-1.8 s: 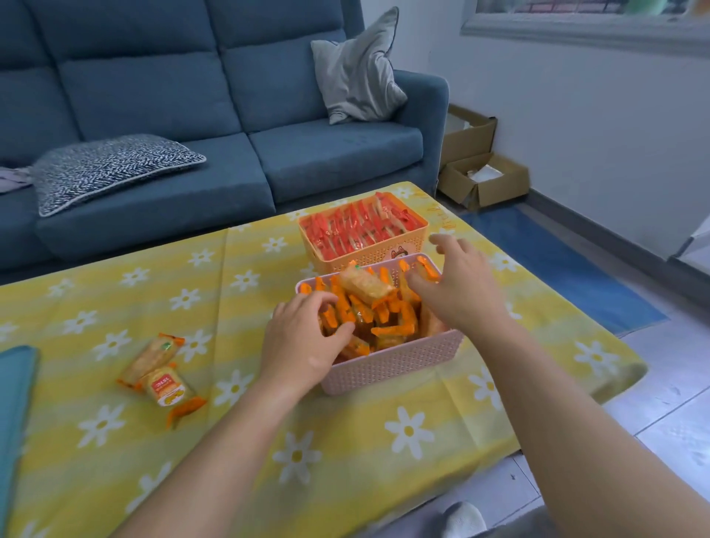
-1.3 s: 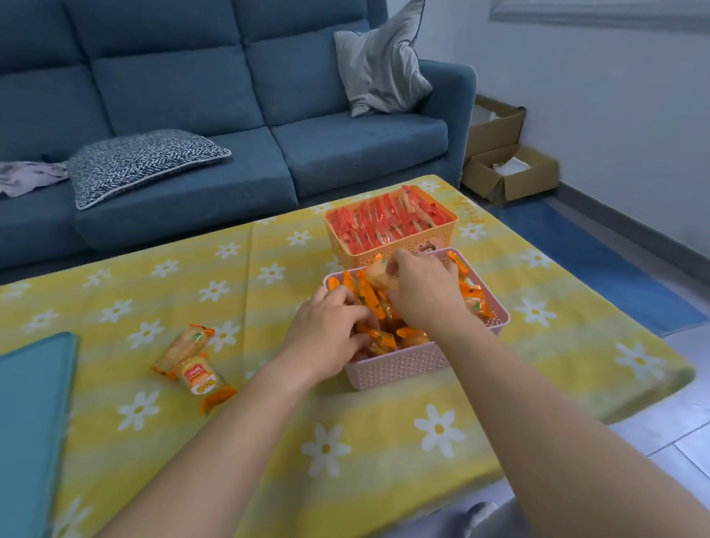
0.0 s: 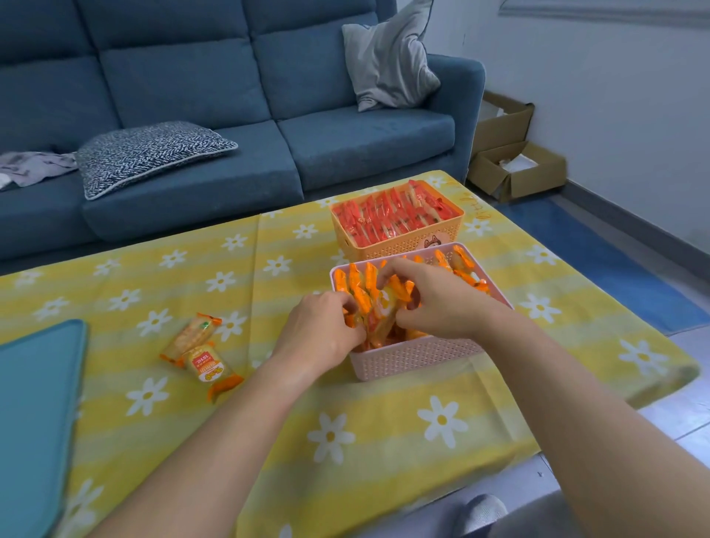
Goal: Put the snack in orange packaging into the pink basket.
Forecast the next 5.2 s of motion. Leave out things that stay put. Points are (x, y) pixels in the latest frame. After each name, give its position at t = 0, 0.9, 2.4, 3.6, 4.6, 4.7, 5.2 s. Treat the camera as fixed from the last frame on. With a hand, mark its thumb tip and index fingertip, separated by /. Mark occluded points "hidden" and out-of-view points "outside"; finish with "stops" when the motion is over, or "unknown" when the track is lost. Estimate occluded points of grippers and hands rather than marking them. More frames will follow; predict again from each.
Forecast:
orange snack packet with green mark: (479, 301) (479, 301) (479, 301) (444, 315) (465, 311) stops
left hand: (361, 322)/(359, 306) (371, 321)/(376, 322) (379, 322)/(376, 310) (393, 324)/(385, 313) (405, 320)/(406, 314) (405, 320)/(405, 315) (427, 311)/(428, 309)
right hand: (397, 313)/(380, 289) (422, 313)/(407, 309) (403, 316)/(382, 315) (460, 296)/(440, 293) (459, 316)/(454, 302) (459, 306)/(455, 303) (462, 283)/(460, 296)

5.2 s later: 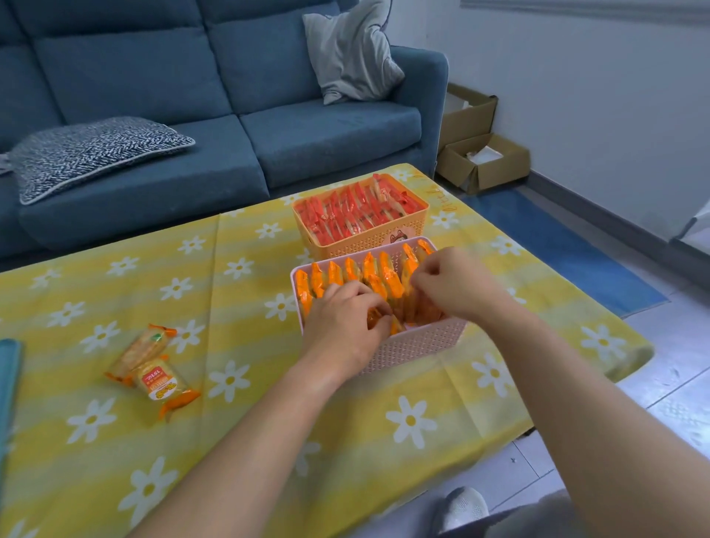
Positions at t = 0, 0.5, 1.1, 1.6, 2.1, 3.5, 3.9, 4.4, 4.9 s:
orange snack packet with red label: (162, 384) (162, 384) (162, 384) (162, 384) (162, 384) (162, 384) (162, 384) (162, 384) (151, 362)
left hand: (390, 309)/(392, 307) (386, 310)/(387, 311) (384, 303)/(391, 289) (390, 302)/(413, 310) (388, 304)/(410, 308) (402, 299)/(408, 290) (351, 285)/(367, 278) (110, 428)/(166, 379) (127, 387)/(127, 362)
right hand: (426, 278)/(425, 293) (432, 306)/(427, 289) (424, 316)/(412, 280) (452, 286)/(439, 271) (421, 298)/(442, 279) (433, 289)/(437, 295) (424, 264)/(422, 273) (180, 368)/(170, 358) (155, 383)/(183, 370)

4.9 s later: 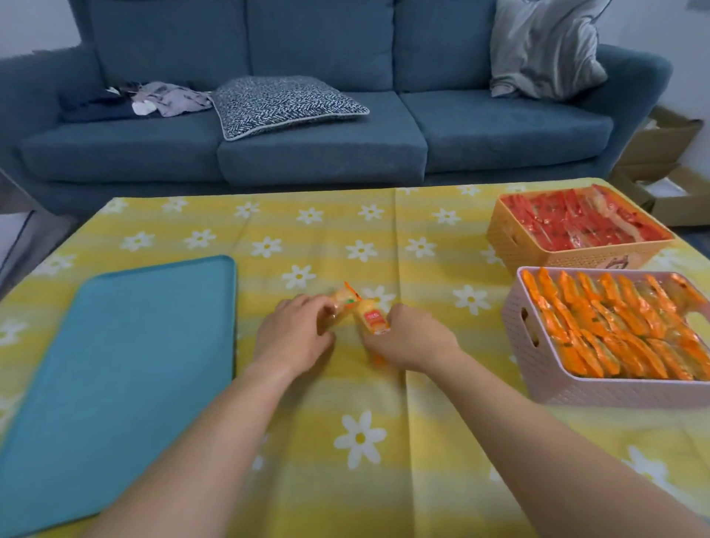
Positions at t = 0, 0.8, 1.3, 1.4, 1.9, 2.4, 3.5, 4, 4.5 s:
pink basket: (616, 338) (616, 338) (616, 338) (616, 338) (616, 338) (616, 338) (616, 338) (616, 338) (630, 350)
orange snack packet with red label: (372, 318) (671, 301) outside outside (707, 347) outside outside outside hidden
orange snack packet with clear back: (336, 306) (591, 307) (703, 277) outside outside outside hidden hidden hidden
left hand: (332, 332)/(333, 309) (621, 321)/(582, 316) outside outside (639, 334)/(693, 323) (698, 318)/(708, 282) (690, 318)/outside (634, 292)/(648, 283) (552, 320)/(554, 335)
right hand: (368, 339)/(388, 334) (641, 319)/(650, 296) outside outside outside outside outside outside outside

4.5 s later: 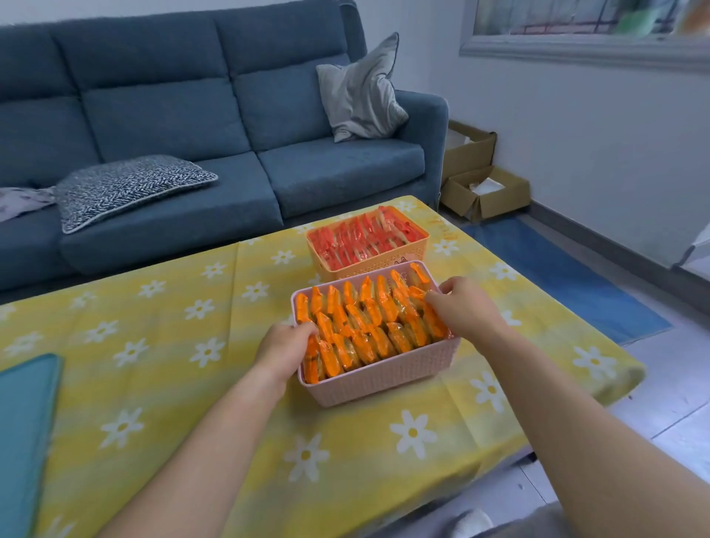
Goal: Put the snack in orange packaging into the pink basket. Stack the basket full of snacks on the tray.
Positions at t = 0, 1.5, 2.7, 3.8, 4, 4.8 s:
pink basket: (375, 336) outside outside stops
orange basket of red snacks: (367, 244) (367, 244) (367, 244) (313, 318) (244, 352) (1, 488)
left hand: (315, 330)/(321, 341) outside (284, 310)/(288, 301) (225, 327)/(232, 333) (104, 404)/(114, 396) outside
right hand: (430, 294)/(435, 303) outside (328, 285)/(340, 277) (363, 282)/(361, 303) (272, 341)/(268, 359) outside

